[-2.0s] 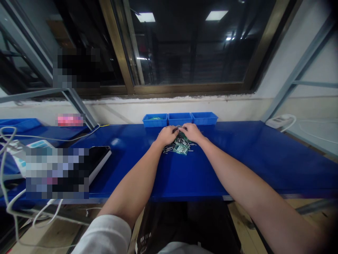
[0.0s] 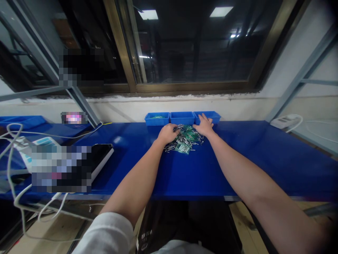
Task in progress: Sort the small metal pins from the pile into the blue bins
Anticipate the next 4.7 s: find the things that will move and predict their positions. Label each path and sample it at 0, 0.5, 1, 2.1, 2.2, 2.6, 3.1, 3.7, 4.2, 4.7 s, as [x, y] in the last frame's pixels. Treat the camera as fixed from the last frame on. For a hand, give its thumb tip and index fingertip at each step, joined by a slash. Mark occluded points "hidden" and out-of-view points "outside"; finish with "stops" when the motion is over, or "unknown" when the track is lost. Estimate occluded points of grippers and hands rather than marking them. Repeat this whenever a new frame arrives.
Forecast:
right hand: [193, 125]/[198, 115] [181, 133]/[184, 132] [182, 133]/[181, 134] [184, 125]/[184, 128] [184, 124]/[183, 126] [183, 124]/[183, 125] [192, 123]/[195, 116] [189, 124]/[192, 117] [181, 133]/[181, 134] [182, 133]/[180, 133]

